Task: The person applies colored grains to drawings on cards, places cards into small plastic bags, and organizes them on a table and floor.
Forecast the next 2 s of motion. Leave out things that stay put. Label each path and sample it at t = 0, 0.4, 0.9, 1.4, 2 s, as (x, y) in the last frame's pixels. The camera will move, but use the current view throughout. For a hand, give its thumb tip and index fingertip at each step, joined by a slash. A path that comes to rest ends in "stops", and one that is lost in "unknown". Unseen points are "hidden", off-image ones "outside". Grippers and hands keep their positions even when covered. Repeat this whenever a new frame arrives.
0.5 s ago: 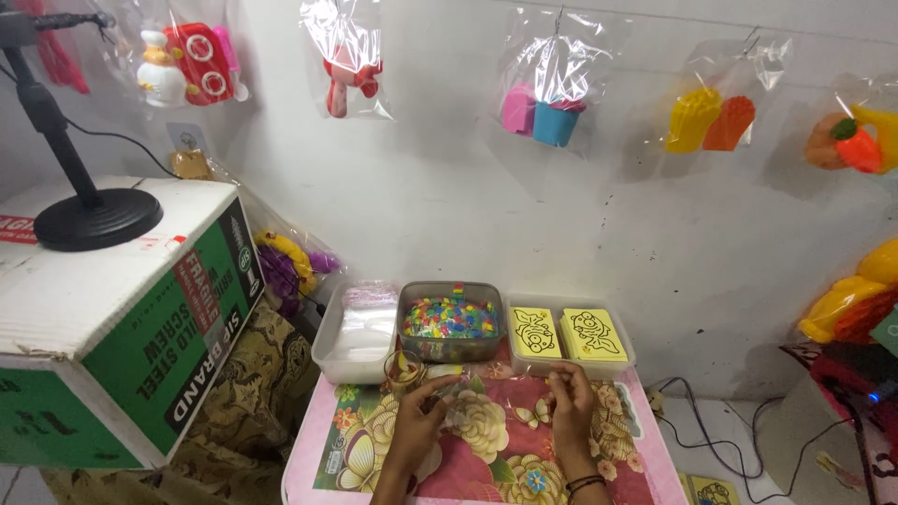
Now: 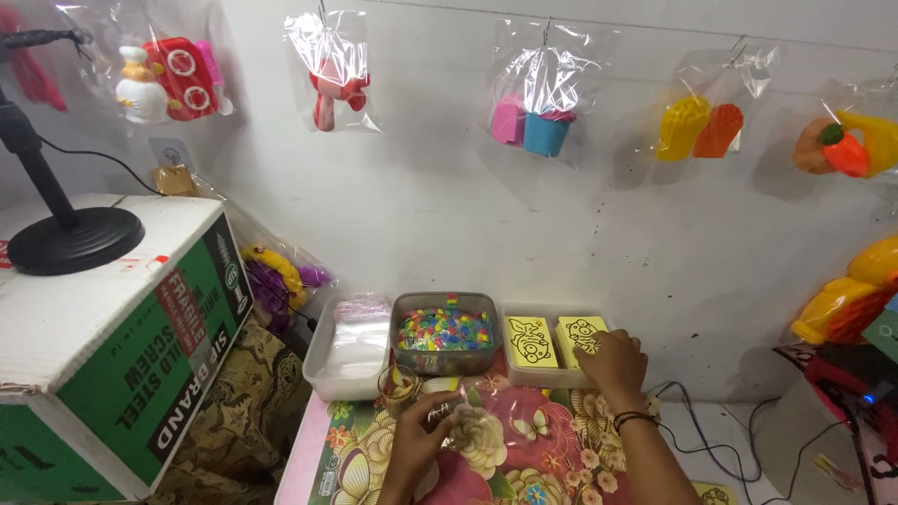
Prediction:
yellow card with fish drawing: (584, 339) (584, 335) (582, 341) (583, 390) (561, 397)
right hand: (578, 355)/(593, 343) (580, 353)/(584, 356) (602, 342)/(598, 333) (612, 388)/(606, 377) (582, 420)/(588, 406)

